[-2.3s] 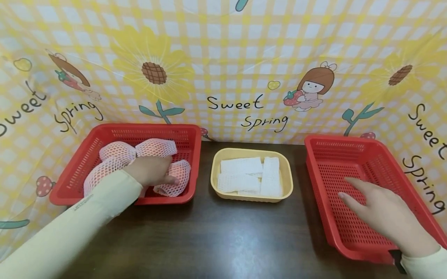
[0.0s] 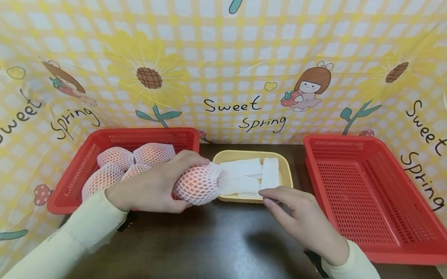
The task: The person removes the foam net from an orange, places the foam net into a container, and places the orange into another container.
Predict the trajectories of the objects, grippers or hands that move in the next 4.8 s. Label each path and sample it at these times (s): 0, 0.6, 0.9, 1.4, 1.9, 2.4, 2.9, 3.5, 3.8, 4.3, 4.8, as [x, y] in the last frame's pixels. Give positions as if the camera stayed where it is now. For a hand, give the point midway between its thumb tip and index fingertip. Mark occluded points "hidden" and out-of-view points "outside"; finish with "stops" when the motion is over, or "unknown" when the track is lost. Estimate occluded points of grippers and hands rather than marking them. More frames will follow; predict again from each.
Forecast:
orange: [195, 184] [205, 194] [210, 197] [221, 201] [231, 198] [238, 197] [245, 200] [254, 205] [260, 207] [266, 206] [269, 202]
white foam net: [199, 184] [209, 194] [214, 197] [223, 203] [230, 201] [236, 200] [237, 203] [234, 202] [232, 201] [227, 195] [222, 190]
left hand: [194, 184] [201, 191] [205, 194] [214, 197] [215, 194] [211, 192] [207, 192] [204, 190] [203, 189] [198, 183] [196, 181]
right hand: [253, 197] [223, 195] [224, 197] [225, 205] [229, 202] [235, 204] [239, 205] [246, 202] [252, 203] [259, 200] [266, 198]

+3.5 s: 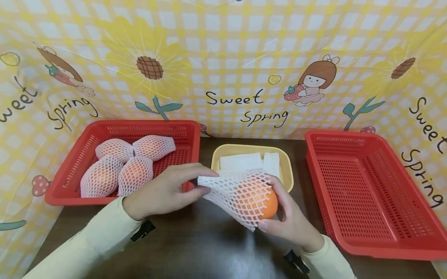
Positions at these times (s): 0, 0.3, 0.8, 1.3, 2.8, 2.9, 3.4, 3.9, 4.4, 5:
orange: [256, 201] [263, 203] [268, 201] [271, 197] [277, 195] [280, 194] [308, 172] [331, 151] [335, 145] [331, 153]
white foam net: [236, 198] [235, 197] [229, 191] [225, 185] [226, 188] [226, 188] [226, 188] [226, 189] [227, 190] [228, 193]
left hand: [206, 185] [204, 183] [199, 178] [198, 175] [199, 178] [200, 179] [200, 180] [201, 180] stops
right hand: [248, 197] [254, 199] [261, 196] [268, 194] [265, 194] [266, 192] [292, 168] [316, 147] [320, 142] [317, 150]

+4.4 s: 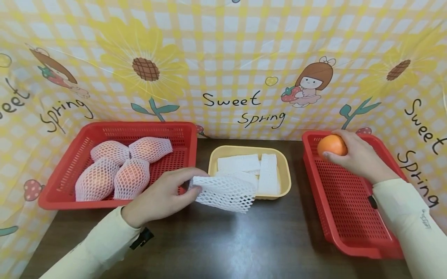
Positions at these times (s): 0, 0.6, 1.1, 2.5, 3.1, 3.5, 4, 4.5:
orange: [332, 147] [328, 155] [322, 156] [322, 157] stops
white foam net: [224, 193] [225, 195] [227, 196] [229, 198] [229, 195] [235, 204] [235, 223] [236, 211]
left hand: [199, 184] [200, 186] [201, 187] [203, 188] [206, 183] [215, 192] [218, 197] [218, 187]
right hand: [317, 143] [315, 151] [309, 154] [310, 156] [304, 151] [250, 191] [232, 215] [236, 200]

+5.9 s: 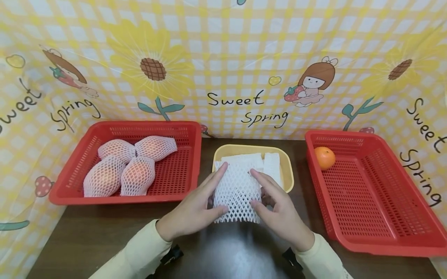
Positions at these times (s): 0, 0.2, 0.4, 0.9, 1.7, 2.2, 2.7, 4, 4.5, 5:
white foam net: [237, 195] [240, 186] [248, 168] [224, 167] [227, 168] [224, 171] [223, 171] [242, 163] stops
orange: [138, 174] [138, 174] [138, 174] [138, 174] [138, 174] [138, 174] [138, 174] [144, 172] [148, 177] [150, 177]
white foam net: [138, 176] [138, 176] [138, 176] [138, 176] [138, 176] [138, 176] [138, 176] [145, 175] [150, 178] [152, 178]
left hand: [221, 184] [220, 180] [212, 178] [206, 190] [206, 195] [204, 200] [199, 193] [139, 172] [146, 173] [147, 177]
right hand: [243, 184] [248, 176] [254, 162] [235, 160] [234, 161] [222, 169] [214, 174] [221, 167] [222, 167] [218, 171]

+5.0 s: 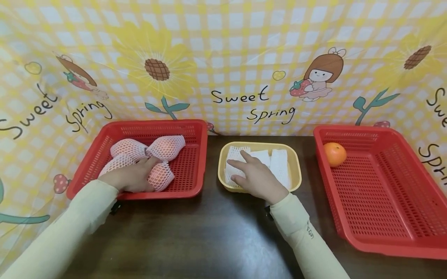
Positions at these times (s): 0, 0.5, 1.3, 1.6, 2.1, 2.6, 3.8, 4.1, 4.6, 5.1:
orange: [157, 175] [161, 169] [193, 177] [201, 177] [206, 176] [211, 177] [215, 180] [217, 180] [224, 176] [232, 170]
white foam net: [159, 176] [164, 169] [196, 177] [203, 177] [208, 177] [212, 177] [215, 180] [216, 180] [217, 176] [219, 172]
left hand: [155, 174] [157, 169] [188, 175] [195, 173] [199, 173] [203, 175] [208, 179] [209, 179] [206, 175] [202, 171]
right hand: [223, 169] [216, 171] [203, 179] [209, 176] [214, 177] [220, 180] [217, 177] [220, 177] [227, 173] [235, 169]

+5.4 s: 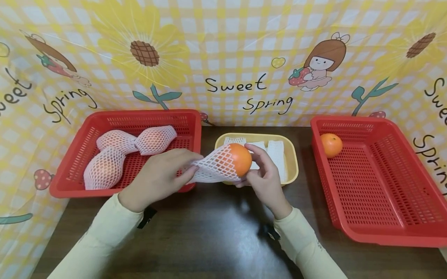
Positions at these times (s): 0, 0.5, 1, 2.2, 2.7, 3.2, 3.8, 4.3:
orange: [235, 160] [233, 161] [240, 165] [298, 162] [328, 156] [365, 135] [339, 160] [337, 165]
white foam net: [215, 166] [217, 172] [217, 174] [212, 185] [212, 184] [213, 190] stops
left hand: [194, 166] [203, 166] [198, 172] [193, 176] [193, 177] [196, 182] stops
right hand: [237, 160] [235, 158] [236, 154] [294, 147] [323, 142] [352, 121] [320, 158] [320, 163]

